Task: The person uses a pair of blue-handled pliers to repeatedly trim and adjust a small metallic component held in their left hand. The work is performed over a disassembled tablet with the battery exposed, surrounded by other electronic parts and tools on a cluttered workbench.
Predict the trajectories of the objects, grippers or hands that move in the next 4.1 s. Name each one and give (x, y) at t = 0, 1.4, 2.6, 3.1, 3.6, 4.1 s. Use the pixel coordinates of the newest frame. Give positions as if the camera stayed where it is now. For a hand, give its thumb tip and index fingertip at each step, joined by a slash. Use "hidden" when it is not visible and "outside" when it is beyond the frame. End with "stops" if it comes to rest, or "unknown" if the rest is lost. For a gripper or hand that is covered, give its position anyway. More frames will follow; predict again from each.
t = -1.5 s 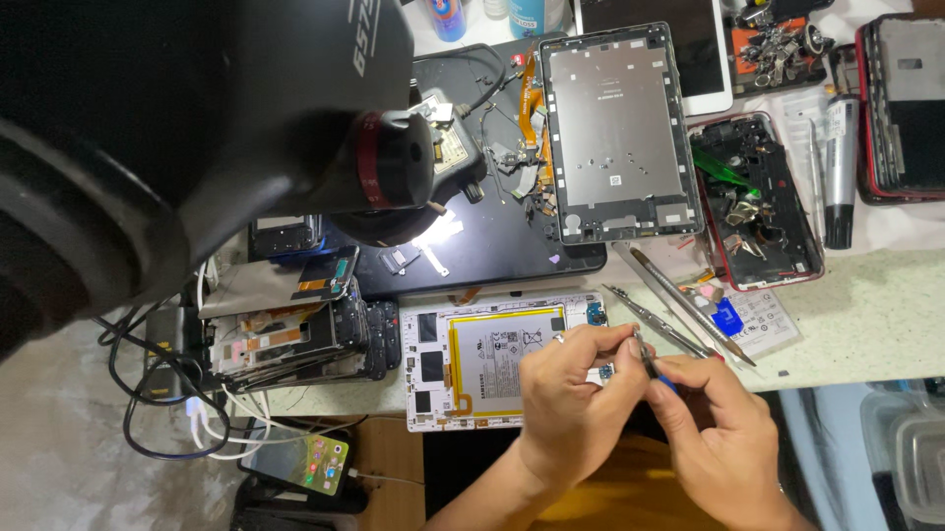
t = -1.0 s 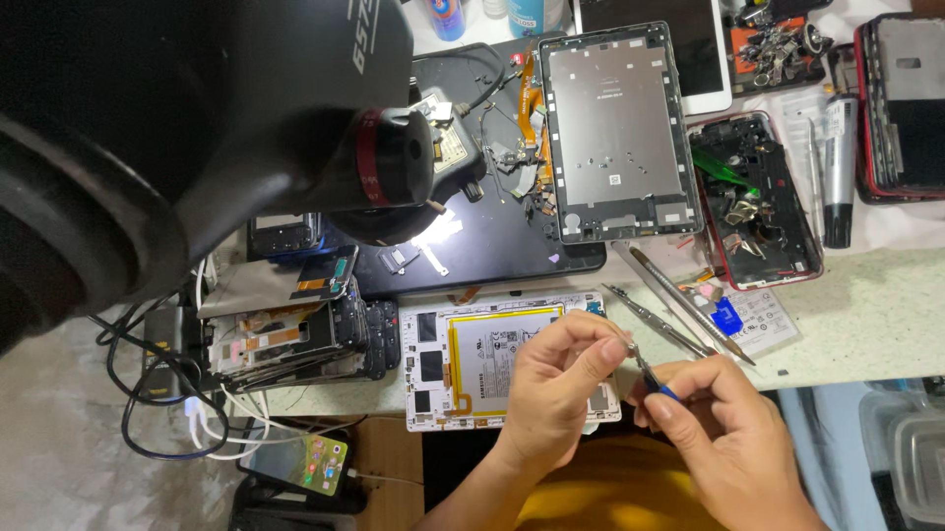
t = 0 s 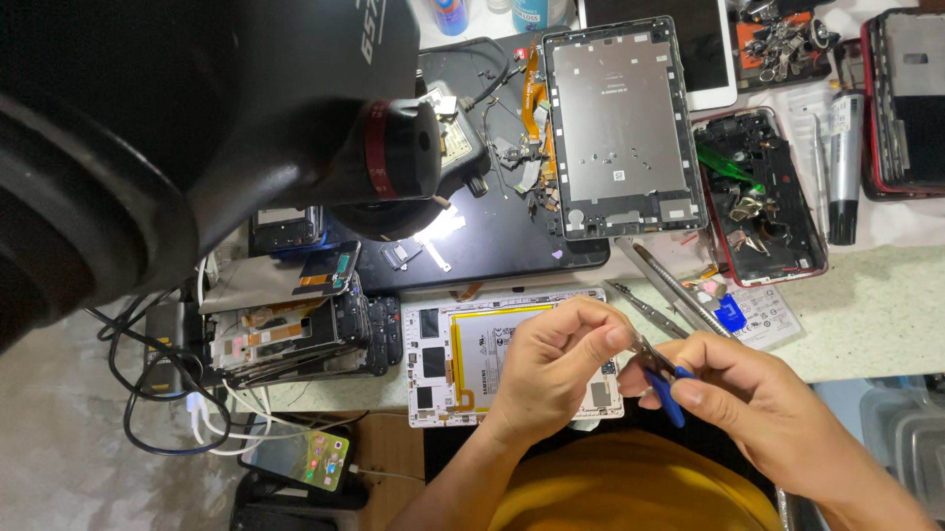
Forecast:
blue-handled pliers: (664, 379) (664, 373) (665, 380) (664, 380) (663, 379) (649, 349)
small metal component: (632, 341) (633, 330) (631, 331) (629, 329) (628, 329) (618, 310)
left hand: (615, 333)/(623, 337) (635, 350)/(621, 313) (628, 343)/(622, 332) (629, 345)/(619, 326) (625, 342)/(617, 326) (593, 323)/(607, 307)
right hand: (672, 389)/(650, 377) (643, 370)/(671, 347) (653, 392)/(658, 370) (652, 388)/(658, 366) (648, 389)/(654, 367) (632, 349)/(639, 357)

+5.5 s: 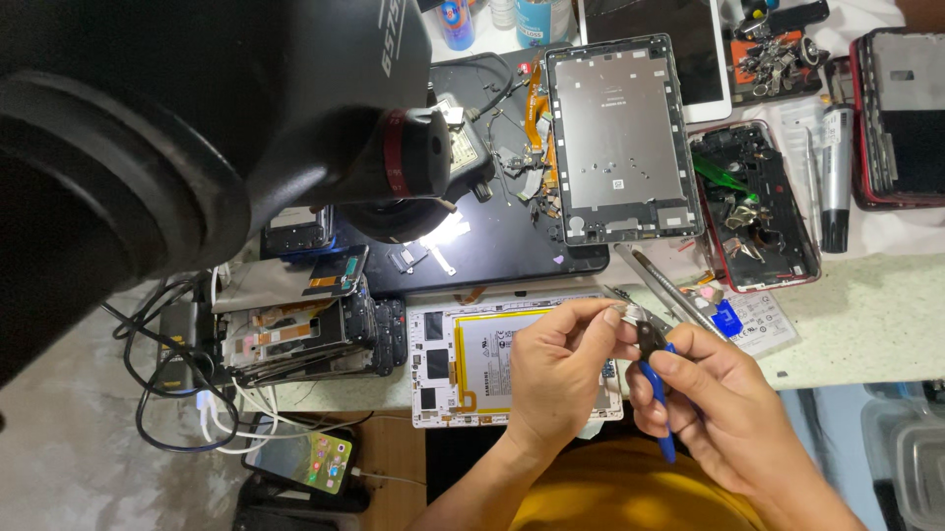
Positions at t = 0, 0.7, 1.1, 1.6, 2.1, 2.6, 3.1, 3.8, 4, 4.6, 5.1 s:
blue-handled pliers: (656, 378) (695, 379) (738, 339) (846, 325) (766, 362) (652, 371) (648, 380) (807, 313) stops
small metal component: (631, 314) (621, 311) (655, 334) (626, 338) (593, 317) (586, 337) (615, 349) (573, 303) (560, 290) (523, 250) (523, 250)
left hand: (612, 315)/(624, 308) (604, 311)/(612, 309) (645, 342)/(652, 343) (620, 344)/(619, 343) (581, 318)/(592, 315) (573, 334)/(579, 334) (604, 352)/(606, 346) (574, 348)/(570, 344) (521, 274)/(523, 266) (493, 301)/(498, 277) (544, 413)/(540, 366)
right hand: (665, 358)/(664, 372) (667, 381)/(654, 346) (671, 343)/(692, 314) (762, 325)/(803, 290) (748, 334)/(755, 343) (648, 369)/(636, 344) (642, 404)/(650, 368) (803, 331)/(836, 317) (803, 328)/(836, 317) (793, 353)/(804, 354) (761, 308)/(759, 289)

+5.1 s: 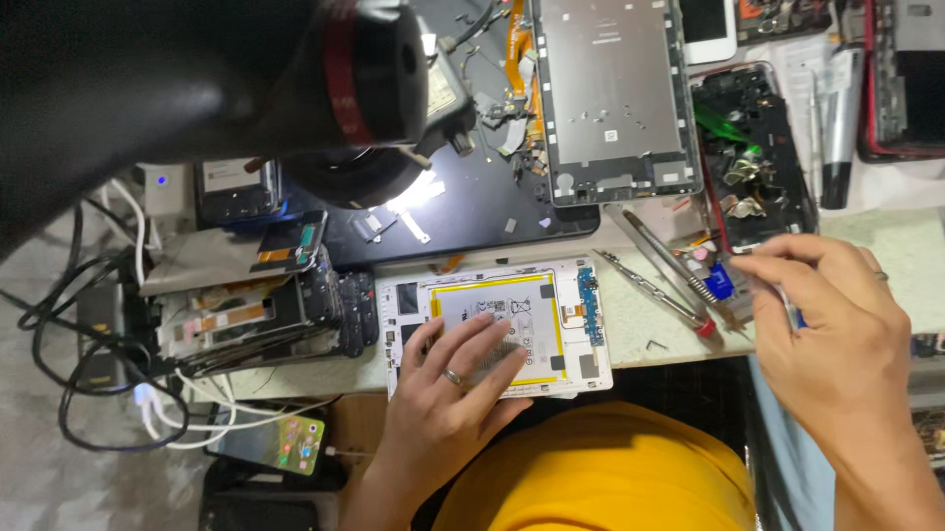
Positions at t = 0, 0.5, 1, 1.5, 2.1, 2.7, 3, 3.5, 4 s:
small metal component: (511, 226) (511, 226) (490, 229) (520, 267) (521, 302) (524, 300) (522, 288) (534, 289) hidden
silver precision screwdriver with red cap: (657, 292) (643, 298) (552, 271) (581, 295) (590, 311) (594, 317) (604, 321) (593, 324) (601, 316)
left hand: (526, 401)/(520, 352) (525, 401)/(517, 356) (521, 403)/(514, 358) (495, 309)/(476, 271) (527, 306)/(525, 287) (520, 301)/(515, 290) (513, 285)/(529, 280) (536, 290)/(542, 288) (558, 299)/(556, 293)
right hand: (751, 280)/(749, 260) (648, 313)/(659, 295) (566, 283)/(571, 264) (600, 302)/(606, 279) (616, 312)/(619, 298) (615, 318)/(621, 307) (625, 325)/(632, 307) (603, 333)/(610, 313) (611, 330)/(616, 311)

